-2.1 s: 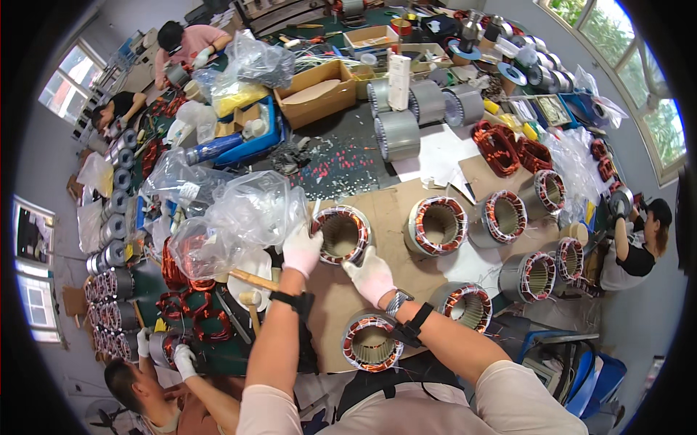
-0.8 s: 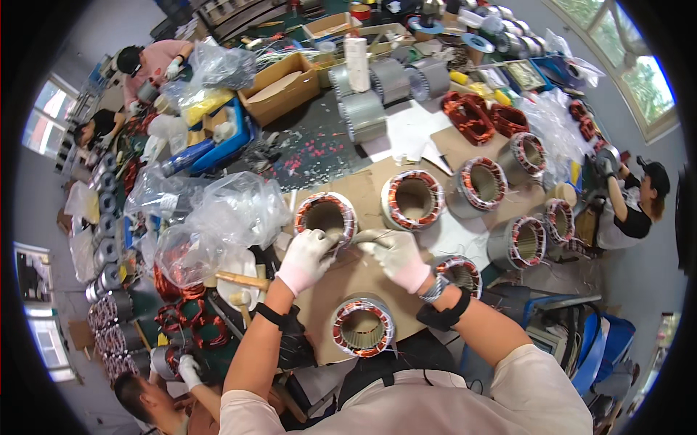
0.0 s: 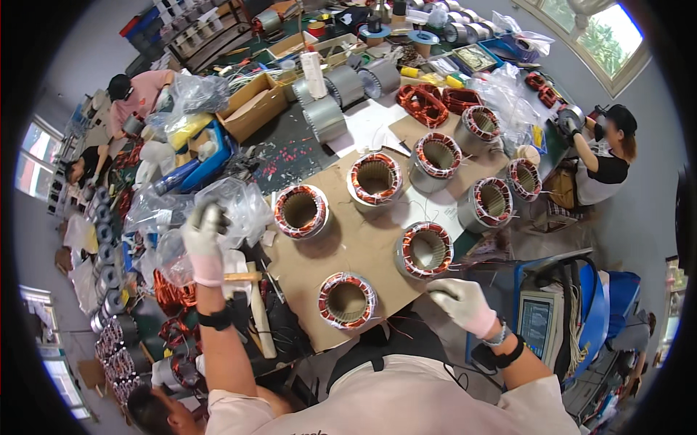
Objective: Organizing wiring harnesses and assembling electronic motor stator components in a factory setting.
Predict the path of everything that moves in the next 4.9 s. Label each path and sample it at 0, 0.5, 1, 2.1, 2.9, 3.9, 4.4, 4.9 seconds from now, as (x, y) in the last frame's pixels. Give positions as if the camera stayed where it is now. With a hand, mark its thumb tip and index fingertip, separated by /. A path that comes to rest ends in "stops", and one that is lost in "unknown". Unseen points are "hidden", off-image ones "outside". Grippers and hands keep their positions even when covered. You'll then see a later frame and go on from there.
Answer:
board of yellow and red test clips with wires: hidden (579, 358) (579, 358) (579, 358) (578, 369) (583, 375) (624, 350) (537, 348)
black test cable with clamp: hidden (627, 280) (627, 280) (627, 280) (603, 296) (611, 349) (624, 387) (548, 394)
left hand: (212, 207)/(217, 201) (328, 345)/(328, 342) (506, 304)/(506, 295) (514, 292)/(506, 288) (549, 319)/(552, 311) (563, 382)/(562, 375) (579, 368)/(587, 366) (485, 360)/(493, 342)
right hand: (435, 294)/(428, 286) (480, 333)/(474, 326) (542, 357)/(538, 352) (534, 373)/(530, 372) (556, 388)/(550, 383) (558, 383)/(557, 372) (595, 370)/(594, 352) (537, 372)/(520, 356)

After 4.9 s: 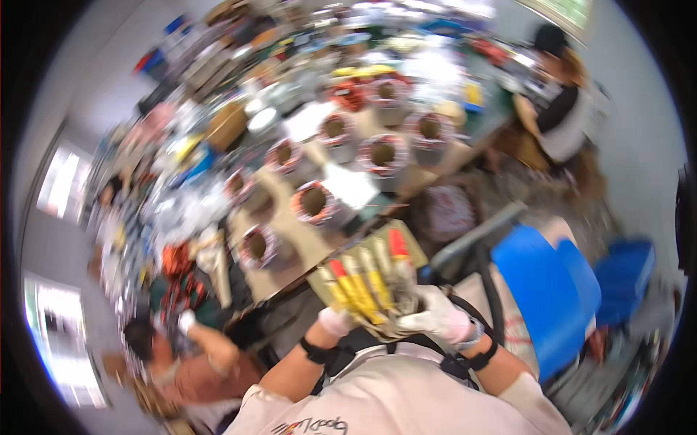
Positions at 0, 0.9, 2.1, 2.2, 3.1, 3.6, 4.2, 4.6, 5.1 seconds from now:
board of yellow and red test clips with wires: (365, 277) (285, 285) (293, 277) (292, 277) (280, 283) (267, 289) (264, 290) (264, 277) (262, 269)
black test cable with clamp: (445, 375) (249, 286) (212, 264) stops
left hand: (362, 308)/(367, 287) (281, 287)/(283, 289) (259, 288)/(258, 280) (261, 287)/(261, 279) (294, 275)/(296, 269) (281, 289)/(287, 280) (306, 292)/(313, 285) (270, 275)/(269, 267) (278, 279)/(282, 272)
right hand: (396, 322)/(384, 301) (336, 292)/(338, 284) (343, 289)/(349, 280) (343, 288)/(349, 279) (334, 285)/(341, 273) (326, 291)/(325, 287) (315, 284)/(329, 273) (309, 283)/(333, 262) (304, 283)/(325, 254)

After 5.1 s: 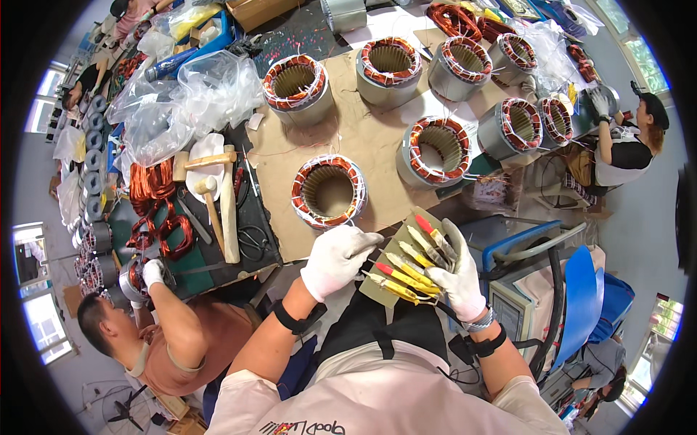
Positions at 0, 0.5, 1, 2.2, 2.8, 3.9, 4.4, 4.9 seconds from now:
board of yellow and red test clips with wires: (408, 261) (405, 263) (411, 258) (409, 244) (409, 244) (409, 240) (407, 227) (400, 228)
left hand: (369, 250)/(378, 239) (373, 257)/(381, 244) (381, 286)/(387, 281) (360, 245)/(356, 237) (376, 275)/(377, 271) (371, 236)/(370, 226) (348, 172)/(349, 157) (367, 197)/(363, 194)
right hand: (429, 272)/(442, 225) (429, 270)/(438, 224) (432, 267)/(446, 223) (408, 277)/(396, 261) (406, 277)/(392, 264) (427, 243)/(423, 212) (427, 215)/(423, 195) (422, 213)/(419, 193)

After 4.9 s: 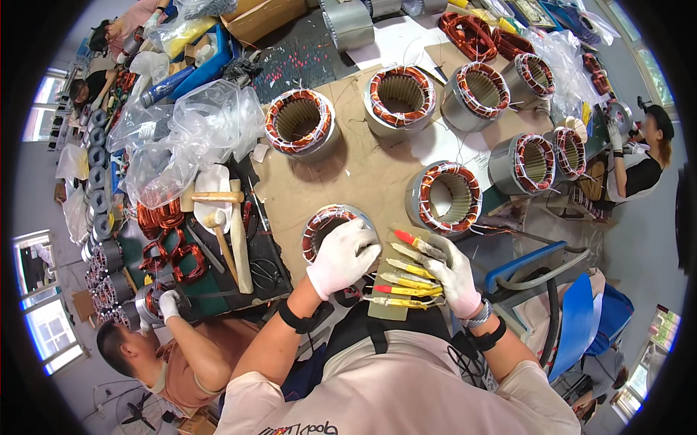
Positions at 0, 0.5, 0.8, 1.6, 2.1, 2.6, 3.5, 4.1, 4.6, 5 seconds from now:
left hand: (375, 249)/(371, 244) (324, 221)/(330, 214) (310, 243)/(317, 235) (364, 267)/(367, 259) (375, 246)/(376, 237) (373, 245)/(374, 236) (375, 307)/(379, 301) (378, 300)/(383, 297) (335, 225)/(345, 214) (339, 216)/(350, 206)
right hand: (428, 263)/(426, 238) (427, 260)/(432, 226) (430, 259)/(433, 224) (424, 282)/(422, 235) (421, 287)/(422, 236) (423, 285)/(424, 236) (424, 284)/(422, 234) (415, 299)/(403, 282) (412, 288)/(406, 264) (413, 285)/(407, 259)

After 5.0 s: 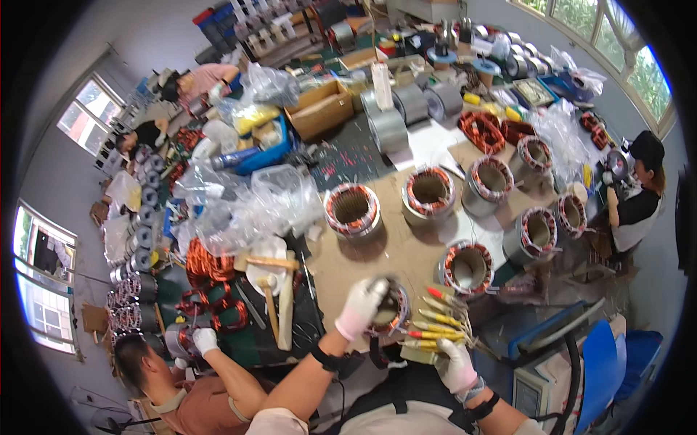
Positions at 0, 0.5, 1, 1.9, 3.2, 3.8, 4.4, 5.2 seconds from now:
left hand: (382, 283)/(390, 277) (395, 319)/(398, 314) (396, 315)/(398, 311) (366, 336)/(369, 330) (358, 393)/(361, 388) (347, 384)/(349, 382) (324, 319)/(319, 310) (336, 319)/(329, 313)
right hand: (439, 339)/(434, 321) (441, 341)/(435, 323) (442, 335)/(433, 324) (446, 331)/(425, 332) (508, 417)/(509, 415) (465, 431)/(469, 427) outside/(477, 432) outside

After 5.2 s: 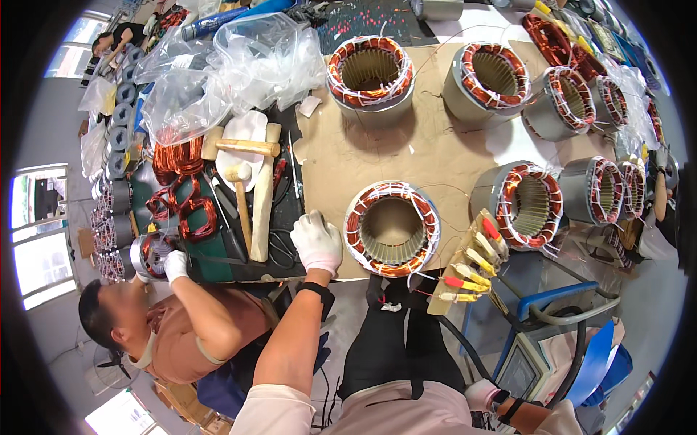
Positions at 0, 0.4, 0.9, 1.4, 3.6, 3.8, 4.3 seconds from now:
right hand: (464, 405)/(471, 401) (468, 402)/(473, 399) (468, 401)/(473, 399) (467, 401)/(474, 397) (464, 388)/(467, 389) unknown

